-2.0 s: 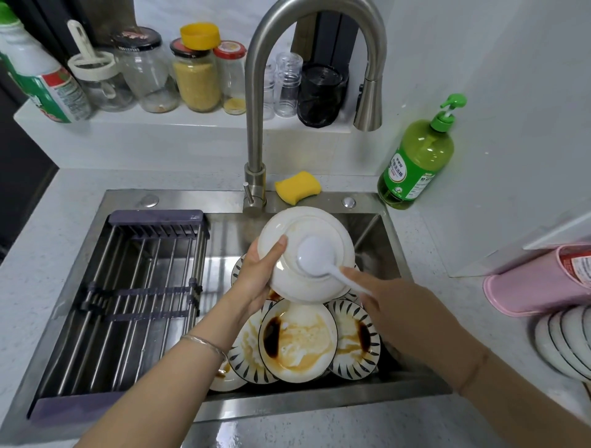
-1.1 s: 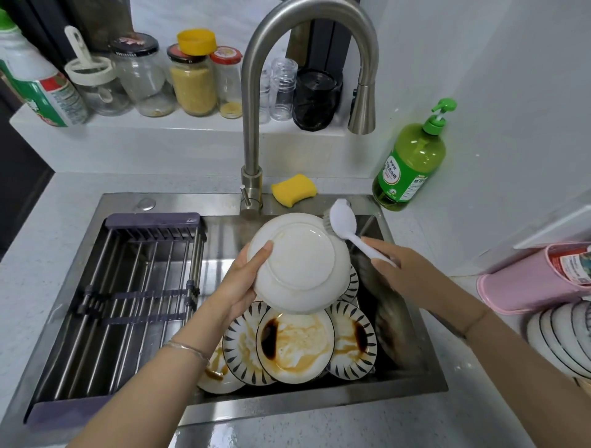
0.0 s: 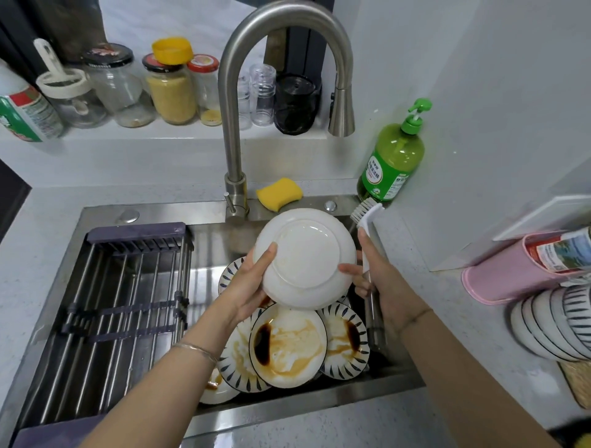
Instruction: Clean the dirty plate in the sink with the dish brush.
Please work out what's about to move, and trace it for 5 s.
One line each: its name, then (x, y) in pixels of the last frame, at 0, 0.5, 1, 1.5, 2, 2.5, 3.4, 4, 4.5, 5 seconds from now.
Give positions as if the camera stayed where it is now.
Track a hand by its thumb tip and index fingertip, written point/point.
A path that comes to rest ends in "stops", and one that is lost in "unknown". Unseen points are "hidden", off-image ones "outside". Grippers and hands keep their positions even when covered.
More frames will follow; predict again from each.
white dish brush with grey handle: (368, 263) (390, 236) (484, 309) (503, 337) (495, 342) (460, 305) (362, 263) (374, 260) (372, 259) (356, 266)
white plate with blue petal rim: (306, 258) (326, 261) (425, 292) (451, 317) (449, 320) (448, 312) stops
cream plate with thin dark rim: hidden (312, 276) (312, 276) (312, 276) (312, 276) (312, 276) (307, 276) (307, 249) (304, 253) (304, 258)
left hand: (275, 244)/(280, 235) (283, 252)/(302, 252) (386, 255)/(388, 260) (403, 279)/(398, 276) (425, 300)/(407, 289) (349, 273)/(334, 270) (282, 278)/(279, 275) (285, 243)/(286, 235) (294, 232)/(294, 218) (262, 249)/(272, 248)
right hand: (359, 226)/(341, 248) (379, 236)/(368, 252) (460, 313)/(461, 316) (475, 339)/(479, 327) (462, 344)/(474, 329) (425, 312)/(441, 298) (348, 269)/(347, 270) (362, 268)/(358, 265) (364, 269)/(357, 266) (364, 266)/(348, 245)

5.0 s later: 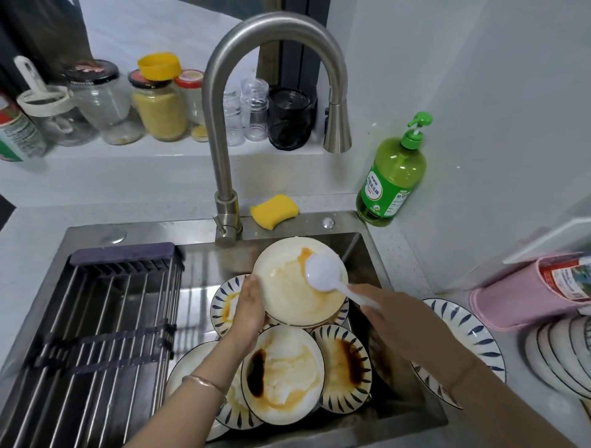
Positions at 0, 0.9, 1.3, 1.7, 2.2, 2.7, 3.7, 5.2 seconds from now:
white dish brush with grey handle: (353, 295) (326, 278) (311, 276) (310, 273) (300, 299) (307, 319) (319, 327) (302, 303)
cream plate with thin dark rim: (299, 281) (296, 284) (306, 281) (310, 277) (305, 276) (300, 277) (274, 288) (292, 302)
left hand: (253, 274)/(265, 270) (247, 272)/(265, 270) (255, 270)/(275, 271) (253, 265)/(274, 269) (245, 263)/(269, 266) (243, 259)/(258, 264) (219, 268)/(243, 273) (234, 283)/(258, 286)
right hand: (361, 296)/(345, 271) (341, 282)/(320, 257) (319, 280)/(305, 260) (313, 275)/(302, 256) (305, 299)/(287, 284) (316, 319)/(294, 308) (331, 322)/(305, 309) (308, 304)/(294, 289)

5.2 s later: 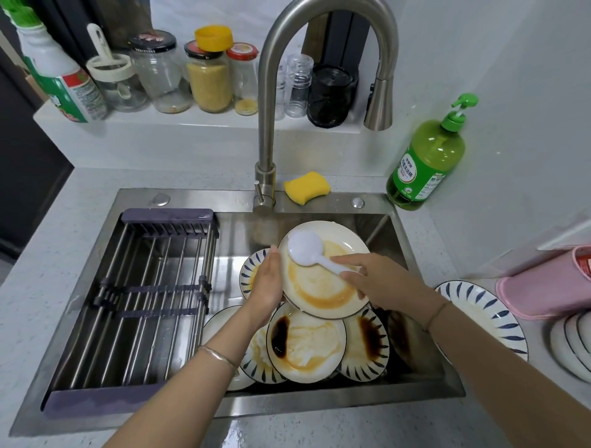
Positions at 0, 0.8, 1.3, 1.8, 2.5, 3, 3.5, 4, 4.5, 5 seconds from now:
white dish brush with grey handle: (336, 268) (335, 245) (351, 252) (324, 250) (322, 285) (367, 267) (348, 249) (332, 281) (344, 255) (368, 260)
cream plate with thin dark rim: (324, 269) (319, 267) (316, 266) (325, 258) (311, 248) (311, 263) (331, 273) (317, 263) (332, 274) (323, 271)
left hand: (272, 246)/(292, 252) (264, 247)/(285, 262) (262, 246)/(286, 255) (270, 237)/(292, 243) (257, 227)/(277, 234) (261, 236)/(281, 244) (277, 242)/(299, 254) (267, 237)/(287, 243) (279, 245)/(300, 255) (269, 245)/(294, 257)
right hand: (342, 268)/(328, 254) (333, 243)/(360, 266) (344, 249)/(373, 260) (317, 243)/(338, 268) (323, 281)/(352, 302) (363, 260)/(393, 271) (341, 247)/(367, 262) (329, 278)/(354, 299) (340, 251)/(365, 273) (360, 258)/(383, 276)

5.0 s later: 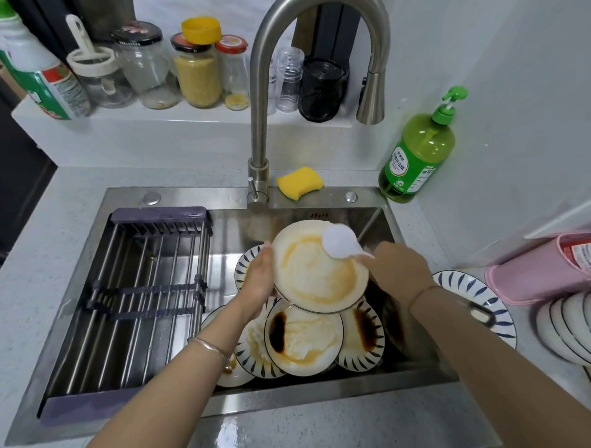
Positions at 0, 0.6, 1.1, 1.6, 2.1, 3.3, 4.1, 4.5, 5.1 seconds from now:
white dish brush with grey handle: (364, 254) (388, 244) (375, 269) (373, 258) (327, 261) (360, 249) (358, 257) (355, 258) (340, 290)
cream plate with thin dark rim: (319, 266) (306, 248) (321, 270) (316, 260) (296, 270) (294, 266) (286, 252) (280, 244) (300, 224)
left hand: (265, 242)/(291, 253) (249, 235)/(274, 243) (311, 261)/(295, 229) (315, 286)/(334, 250) (304, 271)/(295, 240) (294, 261)/(290, 229) (266, 240)/(263, 225) (258, 236)/(260, 230) (281, 221)/(280, 222)
right hand: (356, 251)/(379, 269) (358, 238)/(373, 260) (350, 263)/(353, 276) (351, 243)/(346, 263) (329, 259)/(327, 266) (363, 247)/(362, 267) (361, 260)/(360, 284) (356, 261)/(350, 271) (338, 294)/(337, 281)

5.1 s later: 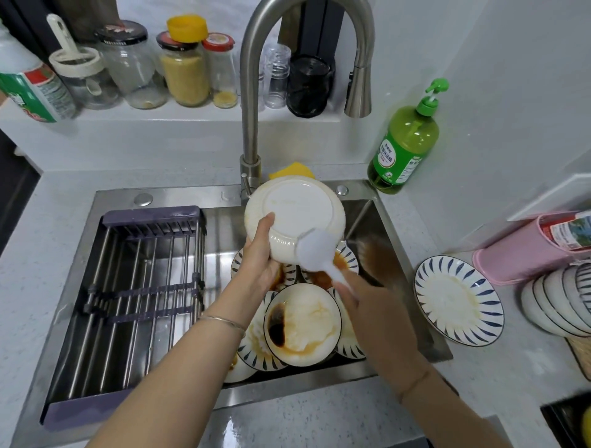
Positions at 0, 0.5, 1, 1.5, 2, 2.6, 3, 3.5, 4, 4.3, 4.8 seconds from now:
white dish brush with grey handle: (338, 277) (362, 268) (370, 264) (371, 253) (338, 259) (355, 234) (355, 233) (370, 228) (420, 271) (491, 258) (548, 305)
cream plate with thin dark rim: (295, 217) (305, 208) (307, 209) (305, 238) (311, 243) (321, 253) (321, 254) (315, 255) (344, 247) (397, 260) (449, 275)
left hand: (276, 215)/(275, 217) (289, 205)/(287, 210) (290, 205)/(287, 210) (282, 223)/(284, 224) (279, 224)/(288, 227) (287, 231)/(295, 234) (289, 232)/(295, 235) (282, 234)/(291, 236) (287, 219)/(324, 233) (366, 238)/(378, 241) (437, 226)/(419, 235)
right hand: (336, 281)/(334, 270) (360, 273)/(356, 264) (368, 267)/(363, 260) (368, 253)/(359, 258) (333, 252)/(340, 261) (351, 232)/(360, 244) (352, 230)/(357, 239) (368, 225)/(372, 233) (413, 221)/(392, 256) (472, 232)/(463, 257) (511, 296)/(522, 304)

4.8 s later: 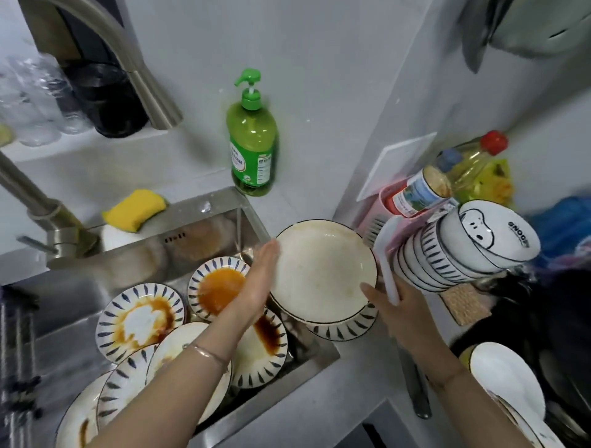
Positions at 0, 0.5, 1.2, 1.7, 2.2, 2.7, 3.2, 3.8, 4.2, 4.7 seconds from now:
white dish brush with grey handle: (391, 286) (394, 290) (399, 289) (279, 241) (247, 172) (252, 163) (249, 164) (207, 217) (194, 268) (206, 307)
cream plate with thin dark rim: (322, 271) (336, 284) (336, 290) (339, 280) stops
left hand: (280, 232)/(281, 240) (291, 252)/(296, 241) (302, 250)/(294, 238) (272, 182)/(283, 194) (244, 128)/(247, 131) (246, 121)/(244, 117) (243, 122)/(241, 118) (196, 174)/(194, 181) (173, 226)/(176, 240) (153, 363)/(149, 364)
right hand: (361, 286)/(369, 293) (365, 293)/(381, 290) (384, 282)/(375, 275) (265, 200)/(254, 235) (255, 57)/(251, 63) (243, 83)/(235, 86) (244, 79)/(235, 85) (224, 178)/(223, 185) (188, 248)/(171, 267) (201, 291)/(185, 310)

